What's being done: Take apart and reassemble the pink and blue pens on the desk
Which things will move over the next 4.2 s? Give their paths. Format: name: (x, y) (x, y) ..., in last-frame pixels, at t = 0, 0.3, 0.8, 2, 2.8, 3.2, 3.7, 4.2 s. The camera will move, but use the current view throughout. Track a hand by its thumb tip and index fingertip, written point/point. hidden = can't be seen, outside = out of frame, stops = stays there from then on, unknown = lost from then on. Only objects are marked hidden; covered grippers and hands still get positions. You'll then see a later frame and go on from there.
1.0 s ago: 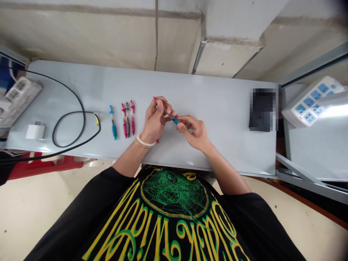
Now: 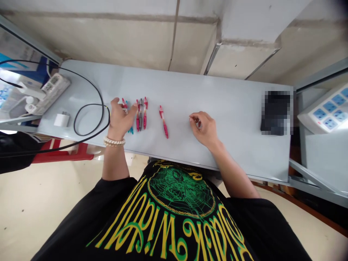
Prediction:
pink pen with blue grip: (127, 115) (134, 114) stops
pink pen: (164, 122) (164, 122) (169, 119) (192, 111) (195, 111) stops
left hand: (137, 106)/(122, 98) (139, 117)/(117, 106) (124, 115)/(124, 113) (186, 99)/(184, 105) (188, 101)/(186, 105) (178, 94)/(180, 100) (181, 94)/(184, 100) (187, 98)/(189, 103)
right hand: (192, 119)/(189, 119) (178, 127)/(177, 121) (172, 130)/(172, 131) (198, 116)/(195, 112) (196, 116)/(198, 109) (205, 114)/(199, 112) (203, 116)/(197, 114) (204, 117)/(202, 115)

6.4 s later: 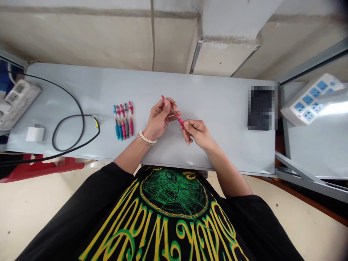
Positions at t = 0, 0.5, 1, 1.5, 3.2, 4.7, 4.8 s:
pink pen with blue grip: (120, 122) (120, 122) hidden hidden hidden (169, 126) (169, 127)
blue pen: (116, 122) (116, 122) hidden hidden (181, 124) (174, 122) (174, 122)
gray pen: (127, 120) (127, 120) (127, 120) (138, 122) hidden (169, 124) (169, 125)
pink pen: (173, 111) (157, 119) hidden hidden (178, 122) (177, 118) (178, 119)
pink pen: (123, 121) (123, 121) (123, 121) hidden hidden (171, 123) (171, 123)
pink pen: (131, 118) (131, 118) (131, 118) (141, 121) hidden (164, 123) (163, 122)
left hand: (171, 100)/(173, 104) (147, 93)/(157, 104) unknown
right hand: (183, 121)/(180, 131) (180, 123)/(179, 122) (176, 127)/(177, 124) (175, 128)/(176, 124) (176, 124)/(181, 113) (176, 136)/(173, 129) (176, 136)/(174, 129)

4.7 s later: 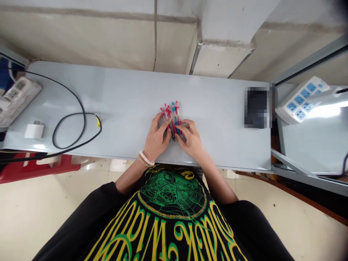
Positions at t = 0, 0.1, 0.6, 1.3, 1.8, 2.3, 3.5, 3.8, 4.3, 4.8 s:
pink pen: (178, 116) (179, 117) (179, 116) (178, 117) (179, 117) (182, 116) (186, 120) (179, 121) (180, 106) (174, 102)
pink pen: (165, 120) (165, 119) (154, 119) (165, 123) (165, 120) (166, 116) (167, 126) stops
left hand: (169, 129)/(172, 119) (169, 130)/(172, 119) (170, 133)/(159, 116) (174, 150)/(173, 125) (174, 141)/(175, 120) (174, 135)/(175, 115) (176, 131)/(175, 120) (178, 117)/(177, 116) (181, 99)/(179, 103) (171, 95)/(170, 100)
right hand: (177, 134)/(174, 127) (177, 134)/(174, 127) (176, 134)/(174, 127) (176, 135)/(172, 128) (176, 137)/(172, 129) (177, 135)/(176, 126) (192, 131)/(190, 127) (195, 134)/(190, 129) (195, 120)/(190, 111) (186, 115)/(186, 111)

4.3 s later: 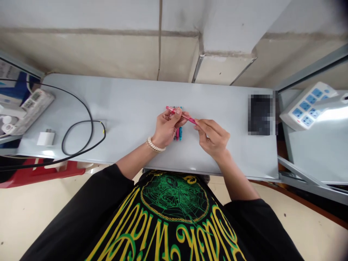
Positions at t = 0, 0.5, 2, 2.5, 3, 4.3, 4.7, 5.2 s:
pink pen: (183, 115) (176, 110) (186, 117) (190, 115) (186, 115) (179, 114) (160, 116) (141, 116)
left hand: (183, 109)/(181, 112) (174, 105)/(173, 109) (182, 111)/(179, 114) (172, 103)/(175, 110) (181, 110)/(179, 114) (178, 109)/(177, 113) (148, 91)/(158, 113) (144, 102)/(141, 105)
right hand: (197, 128)/(193, 120) (188, 124)/(189, 120) (188, 123)/(186, 117) (198, 122)/(193, 120) (193, 124)/(192, 120) (192, 125)/(188, 132) (186, 129)/(185, 126) (180, 135)/(178, 133)

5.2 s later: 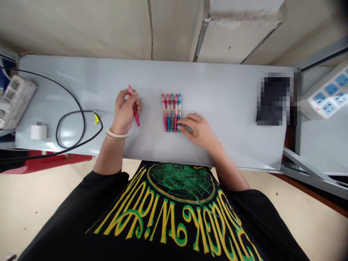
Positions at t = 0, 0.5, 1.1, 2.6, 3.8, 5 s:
blue pen: (179, 113) (186, 108) (173, 105) (179, 109) (176, 104) (165, 106)
left hand: (136, 90)/(134, 93) (137, 106)/(133, 97) (171, 101)/(171, 99) (174, 100)/(173, 102) (175, 99)/(173, 101) (157, 88)/(165, 98)
right hand: (179, 126)/(177, 124) (190, 119)/(189, 117) (189, 113)/(184, 112) (185, 114)/(182, 108) (190, 114)/(191, 105) (185, 118)/(183, 115)

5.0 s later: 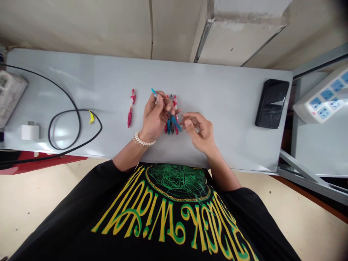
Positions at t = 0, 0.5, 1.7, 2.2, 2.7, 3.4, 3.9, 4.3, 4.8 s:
blue pen: (166, 109) (144, 114) (125, 109) stops
pink pen: (176, 115) (176, 115) (174, 109) (179, 107) (179, 106) (195, 117) (186, 111) (183, 113) (186, 112)
left hand: (158, 90)/(165, 100) (124, 76)/(145, 94) (170, 104)/(170, 103) (173, 98)/(172, 100) (176, 100)/(175, 102) (163, 94)/(166, 96) (169, 95)/(172, 99) stops
right hand: (186, 121)/(183, 117) (184, 122)/(184, 116) (192, 122)/(186, 119) (190, 116)/(188, 111) (190, 116)/(188, 113) (194, 118)/(189, 114) (196, 120)/(188, 117) (194, 121)/(186, 119) (194, 120)/(188, 116)

